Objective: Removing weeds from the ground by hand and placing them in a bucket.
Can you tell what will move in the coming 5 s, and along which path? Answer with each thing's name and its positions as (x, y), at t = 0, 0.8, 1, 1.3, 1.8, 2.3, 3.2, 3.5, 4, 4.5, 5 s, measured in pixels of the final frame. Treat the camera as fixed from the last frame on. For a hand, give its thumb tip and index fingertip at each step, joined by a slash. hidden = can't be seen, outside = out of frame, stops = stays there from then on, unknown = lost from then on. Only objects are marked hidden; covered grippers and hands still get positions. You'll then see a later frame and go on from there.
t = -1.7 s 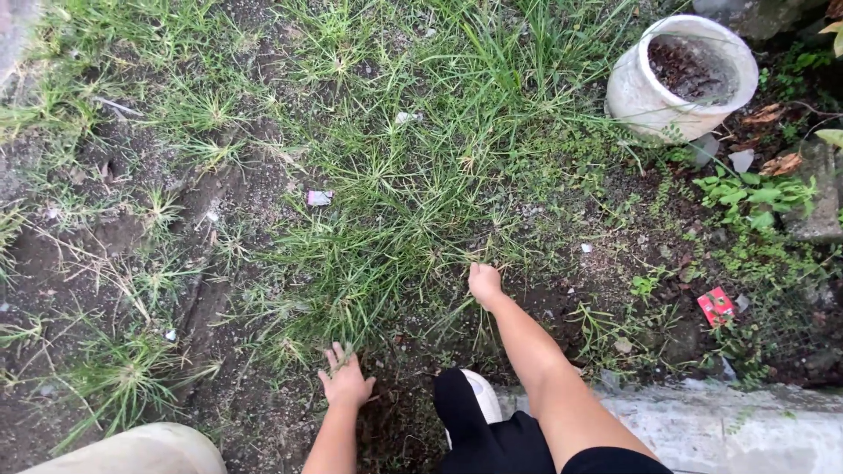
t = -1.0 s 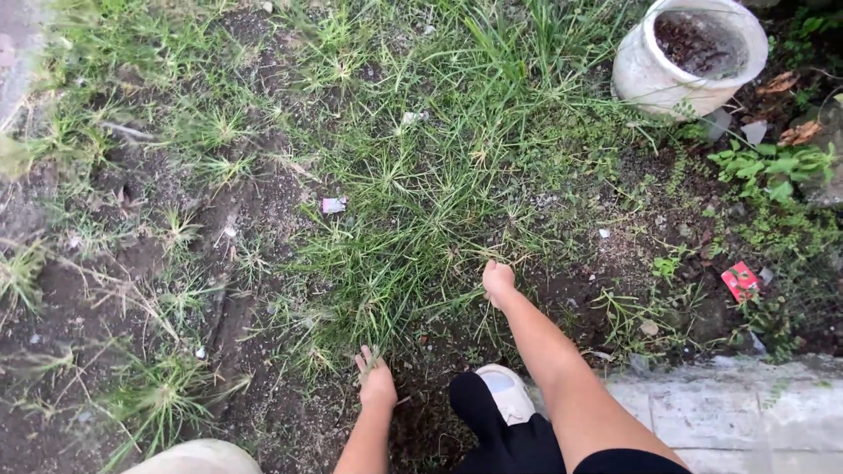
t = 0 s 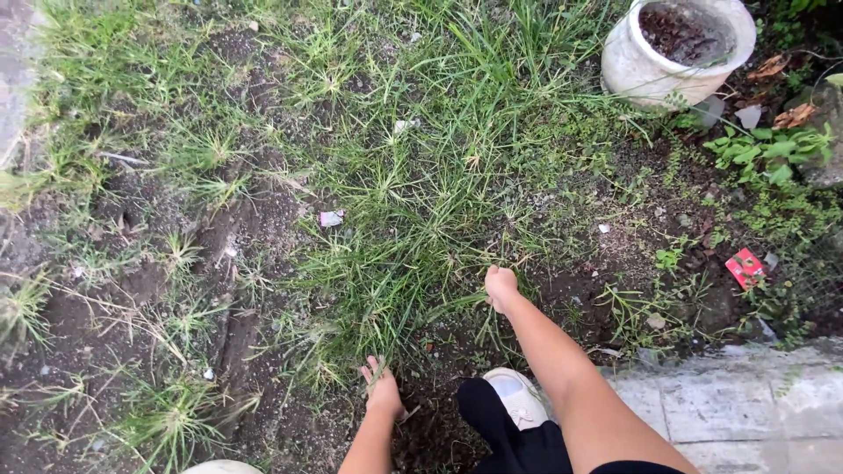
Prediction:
bunch of grass weeds with roots: (491, 266) (550, 212) (566, 185) (506, 292) (609, 144) (628, 120) (473, 281) (411, 299) (408, 293) (413, 287) (408, 286)
left hand: (401, 409)/(378, 354) (407, 395)/(388, 352) (393, 395)/(383, 361) (391, 390)/(384, 363) (400, 374)/(398, 350) (427, 340)/(422, 331) (444, 310)/(441, 318) (432, 301)/(441, 315) (434, 302)/(432, 306) (441, 300)/(439, 303) (434, 300)/(433, 304)
right hand: (493, 263)/(487, 277) (568, 221)/(557, 233) (583, 224)/(573, 232) (516, 287)/(517, 296) (587, 200)/(575, 215) (629, 178)/(616, 186) (488, 312)/(491, 315) (466, 310)/(457, 303) (506, 268)/(502, 237) (507, 269)/(509, 260) (498, 258)/(502, 272)

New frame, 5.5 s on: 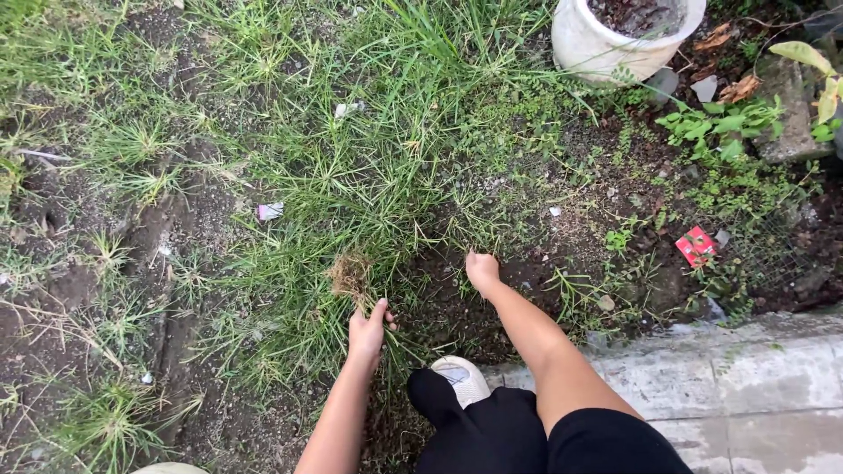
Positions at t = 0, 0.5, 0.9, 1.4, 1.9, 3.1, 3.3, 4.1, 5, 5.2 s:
bunch of grass weeds with roots: (357, 288) (365, 276) (395, 277) (372, 274) (368, 276) (385, 265) (390, 265) (434, 272) (429, 274) (471, 270)
left hand: (384, 300)/(384, 304) (395, 294)/(397, 300) (420, 287)/(423, 283) (393, 285)/(393, 286) (390, 286)/(390, 292) (405, 278)/(402, 283) (410, 279)/(406, 285) (458, 275)/(462, 279) (444, 274)/(450, 280) (485, 274)/(491, 279)
right hand: (468, 251)/(469, 266) (486, 251)/(486, 261) (424, 303)/(429, 287) (469, 256)/(462, 235) (473, 250)/(479, 255) (562, 257)/(559, 257) (562, 262)/(564, 263) (472, 312)/(465, 289) (604, 316)/(623, 281) (584, 311)/(592, 280)

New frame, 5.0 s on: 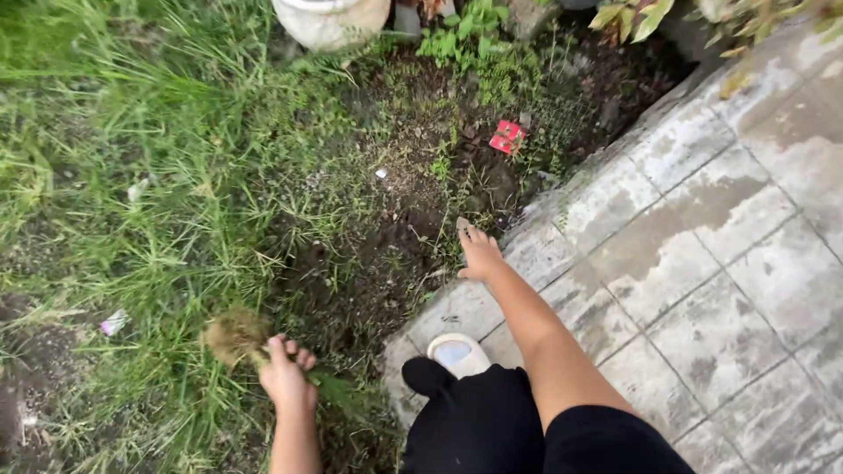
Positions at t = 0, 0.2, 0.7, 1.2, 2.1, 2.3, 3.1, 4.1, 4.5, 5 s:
bunch of grass weeds with roots: (253, 348) (297, 316) (311, 283) (319, 287) (345, 259) (382, 246) (343, 282) (351, 274) (346, 277) (343, 276)
sprawling small-leaved weed: (445, 250) (445, 250) (430, 264) (436, 263) (519, 168) (428, 225) hidden hidden hidden hidden
left hand: (269, 337)/(281, 338) (314, 311)/(324, 311) (330, 284)/(340, 284) (335, 283)/(345, 284) (364, 258)/(369, 263) (403, 251)/(391, 249) (359, 281)/(361, 286) (368, 274)/(369, 281) (364, 277)/(368, 282) (360, 278)/(362, 281)
right hand: (461, 271)/(460, 231) (446, 275)/(439, 243) (433, 257)/(433, 257) (460, 241)/(455, 248) (539, 151)/(526, 160) (433, 244)/(434, 246) (462, 239)/(468, 239) (514, 220)/(517, 223) (435, 238)/(438, 233) (447, 234)/(449, 226)

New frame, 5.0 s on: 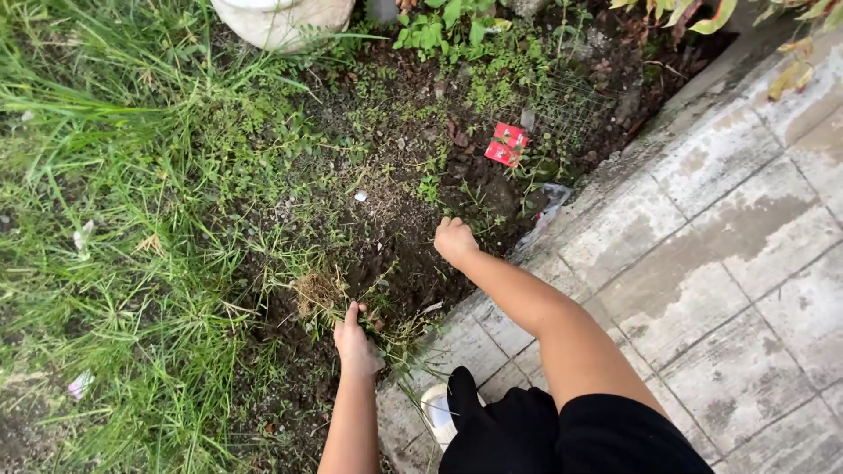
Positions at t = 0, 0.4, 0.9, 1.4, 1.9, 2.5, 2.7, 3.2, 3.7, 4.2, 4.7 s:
bunch of grass weeds with roots: (332, 304) (335, 304) (362, 287) (353, 302) (358, 288) (366, 281) (371, 280) (339, 325) (323, 331) (244, 309) (217, 314)
clear plastic wrapper: (549, 205) (549, 205) (549, 205) (549, 205) (547, 200) (484, 243) (390, 259) (360, 297) (340, 303) (254, 290) (212, 305)
left hand: (352, 305)/(355, 308) (355, 305)/(360, 312) (387, 290)/(382, 293) (367, 290)/(378, 298) (374, 280)/(383, 290) (385, 278)/(391, 283) (392, 275)/(395, 287) (366, 308)/(369, 311) (344, 309)/(347, 311) (284, 277)/(291, 287) (247, 286)/(258, 291)
right hand: (452, 240)/(455, 230) (449, 243)/(458, 244) (389, 300)/(399, 315) (524, 242)/(534, 222) (530, 223)/(536, 213) (473, 233)/(468, 243) (409, 287)/(408, 286) (432, 210)/(425, 192) (448, 215)/(448, 212) (490, 249)/(496, 248) (526, 264)/(530, 254)

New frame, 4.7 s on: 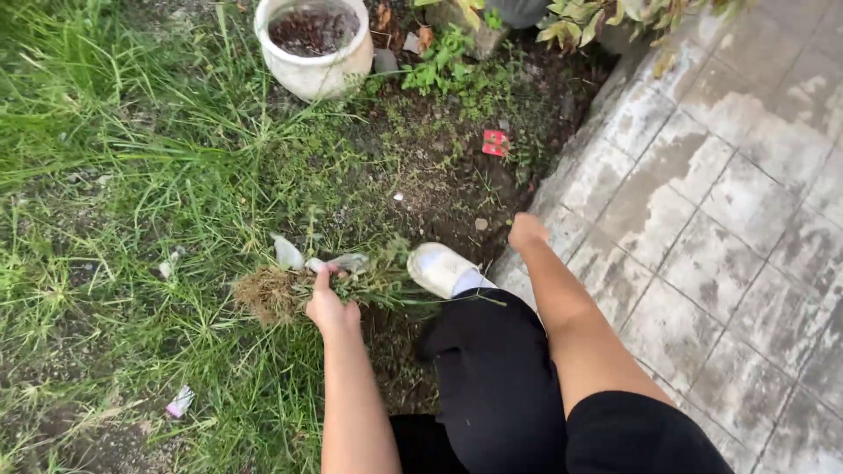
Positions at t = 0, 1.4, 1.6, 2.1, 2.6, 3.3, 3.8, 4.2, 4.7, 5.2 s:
bunch of grass weeds with roots: (298, 292) (252, 245) (235, 250) (223, 232) (308, 209) (328, 238) (316, 273) (301, 300) (291, 304) (293, 303)
clear plastic wrapper: (314, 262) (270, 197) (255, 203) (250, 186) (319, 158) (344, 187) (349, 204) (343, 225) (342, 218) (350, 207)
left hand: (319, 266)/(328, 268) (280, 233)/(269, 234) (263, 238)/(252, 243) (258, 215)/(240, 220) (328, 190)/(334, 199) (339, 220)/(346, 220) (319, 247)/(325, 250) (295, 277)/(313, 278) (285, 283)/(302, 278) (293, 280)/(312, 272)
right hand: (518, 232)/(518, 225) (488, 222)/(487, 222) (485, 221)/(487, 219) (445, 205)/(452, 208) (355, 187)/(350, 187) (369, 208)/(351, 203) (416, 179)/(414, 170) (417, 191)/(417, 189) (407, 175)/(418, 181) (396, 167)/(396, 169)

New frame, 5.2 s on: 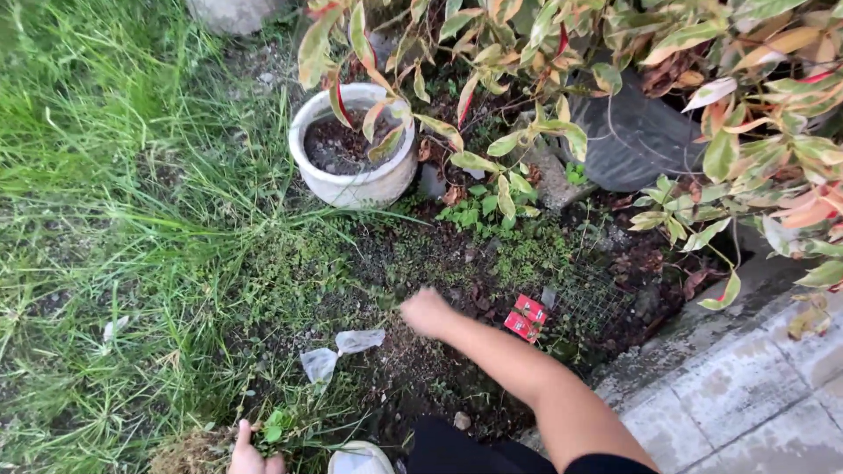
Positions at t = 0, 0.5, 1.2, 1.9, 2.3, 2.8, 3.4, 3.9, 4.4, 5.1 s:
bunch of grass weeds with roots: (227, 445) (227, 458) (294, 400) (276, 441) (275, 425) (307, 397) (305, 418) (288, 437) (269, 442) (257, 448)
left hand: (244, 410)/(269, 408) (242, 430)/(257, 439) (321, 376)/(331, 375) (294, 413)/(298, 415) (295, 399)/(305, 398) (317, 379)/(327, 376) (313, 400)/(326, 398) (296, 419)/(310, 415) (274, 423)/(289, 419) (267, 427)/(281, 422)
right hand: (414, 315)/(415, 317) (458, 296)/(461, 290) (336, 395)/(337, 393) (373, 307)/(376, 305) (333, 379)/(344, 377) (370, 322)/(353, 300) (410, 302)/(415, 308) (412, 261)/(410, 254) (405, 265)/(408, 272) (445, 285)/(446, 274)

